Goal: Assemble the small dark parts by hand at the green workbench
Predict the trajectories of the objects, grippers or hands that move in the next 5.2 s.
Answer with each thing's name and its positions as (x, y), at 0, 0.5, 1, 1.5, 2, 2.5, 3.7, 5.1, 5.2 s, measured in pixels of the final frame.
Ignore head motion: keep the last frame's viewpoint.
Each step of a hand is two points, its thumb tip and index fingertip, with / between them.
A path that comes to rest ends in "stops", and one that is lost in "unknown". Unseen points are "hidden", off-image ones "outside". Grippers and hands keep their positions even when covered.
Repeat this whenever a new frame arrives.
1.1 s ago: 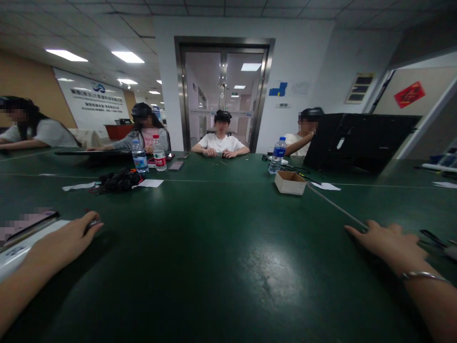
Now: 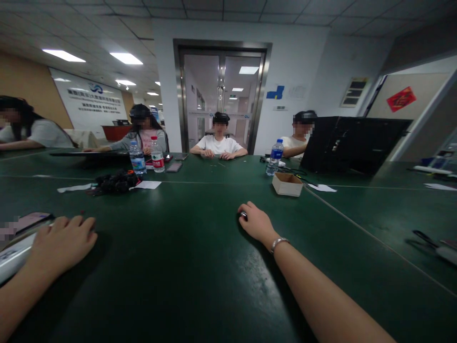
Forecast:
small black part with metal tip: (243, 216) (239, 210) (234, 211) (232, 211) (234, 209) (233, 209) stops
left hand: (92, 230)/(90, 230) (94, 226)/(96, 225) (234, 214)/(231, 208) (227, 211)/(223, 212) (226, 212)/(226, 209) (227, 210)/(226, 209) (225, 204)/(223, 214) (226, 208)/(225, 206) (226, 209)/(226, 206)
right hand: (243, 216)/(240, 214) (239, 211)/(235, 208) (238, 213)/(230, 207) (238, 217)/(232, 208) (237, 214)/(232, 208) (235, 214)/(229, 208) stops

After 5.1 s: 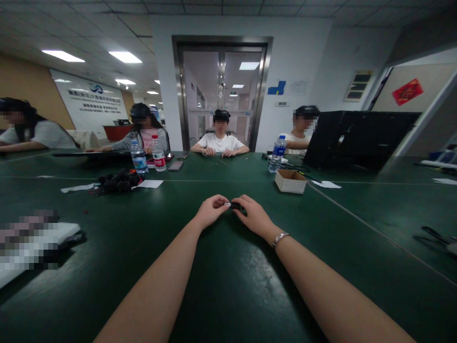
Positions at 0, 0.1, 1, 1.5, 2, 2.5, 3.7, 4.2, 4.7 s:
left hand: (230, 206)/(228, 204) (229, 207)/(229, 204) (227, 200)/(227, 208) (229, 210)/(229, 204) (227, 200)/(227, 208) (229, 209)/(229, 204) (226, 211)/(228, 206) (229, 209)/(228, 205) (224, 197)/(223, 210)

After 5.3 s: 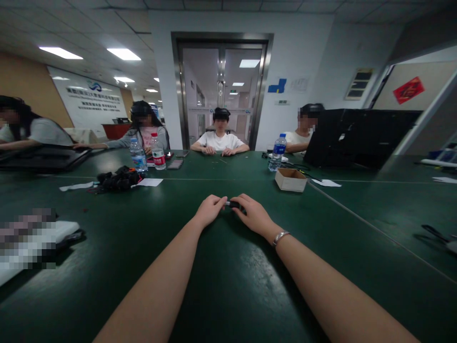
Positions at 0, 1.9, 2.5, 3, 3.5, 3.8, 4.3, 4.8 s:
small black part with metal tip: (74, 238) hidden hidden (204, 211) (231, 211) (229, 208) stops
small black part with metal tip: (233, 204) hidden (385, 233) (378, 228) (371, 226) (369, 224) (374, 231) (379, 234)
left hand: (226, 197)/(223, 209) (79, 244)/(89, 235) (112, 232)/(119, 230) (206, 211)/(211, 211) (234, 213)/(236, 211) (233, 212)/(233, 207) stops

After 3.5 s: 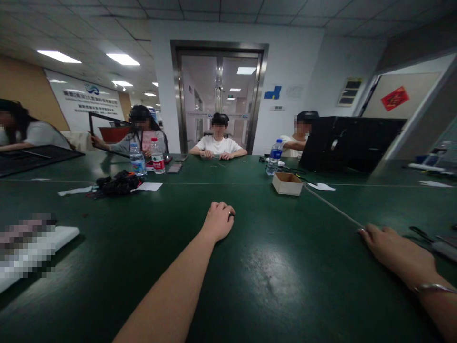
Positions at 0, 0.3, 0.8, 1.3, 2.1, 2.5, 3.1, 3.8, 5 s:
small black part with metal tip: (231, 215) (229, 213) (228, 214) (228, 214) (231, 212) (233, 215) (232, 207) stops
small black part with metal tip: (363, 230) (361, 227) (366, 234) (370, 237) stops
left hand: (234, 217)/(236, 215) (233, 216)/(233, 211) (232, 215)/(230, 211) (231, 215)/(231, 213) (231, 220)/(228, 214) (228, 221)/(231, 214) (225, 207)/(226, 201) (229, 204)/(226, 202) (232, 209)/(229, 201)
right hand: (363, 228)/(365, 236) (360, 228)/(363, 235) (369, 236)/(369, 239) (373, 221)/(385, 218) (229, 215)/(230, 213) (232, 219)/(229, 212) (233, 212)/(231, 205) (232, 210)/(229, 205) (236, 203)/(234, 207)

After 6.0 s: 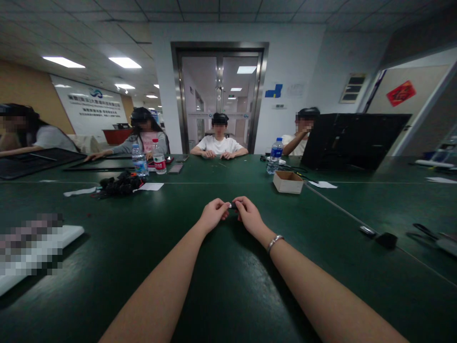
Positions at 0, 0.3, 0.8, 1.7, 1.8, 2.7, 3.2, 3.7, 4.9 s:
left hand: (231, 202)/(227, 209) (222, 198)/(219, 215) (220, 197)/(218, 215) (226, 203)/(223, 206) (226, 203)/(222, 205) (221, 197)/(220, 211) (228, 207)/(225, 200) (225, 202)/(223, 197) (223, 198)/(224, 213)
right hand: (236, 202)/(233, 202) (231, 209)/(228, 202) (233, 211)/(229, 203) (232, 208)/(230, 201) (232, 208)/(230, 201) (231, 211)/(227, 204) (233, 202)/(230, 204) stops

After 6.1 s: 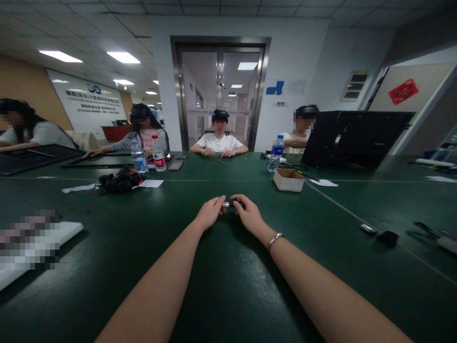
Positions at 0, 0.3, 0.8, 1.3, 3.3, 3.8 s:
small black part with metal tip: (370, 231) (370, 231) (370, 231) (370, 231) (331, 219) (232, 211)
left hand: (224, 196)/(225, 208) (225, 199)/(226, 209) (229, 204)/(230, 206) (224, 193)/(227, 200) (94, 233)/(91, 236) (91, 229)/(92, 229)
right hand: (234, 202)/(231, 199) (234, 202)/(230, 199) (234, 202)/(231, 199) (231, 201)/(231, 198) (327, 216)/(322, 216) (232, 210)/(227, 210)

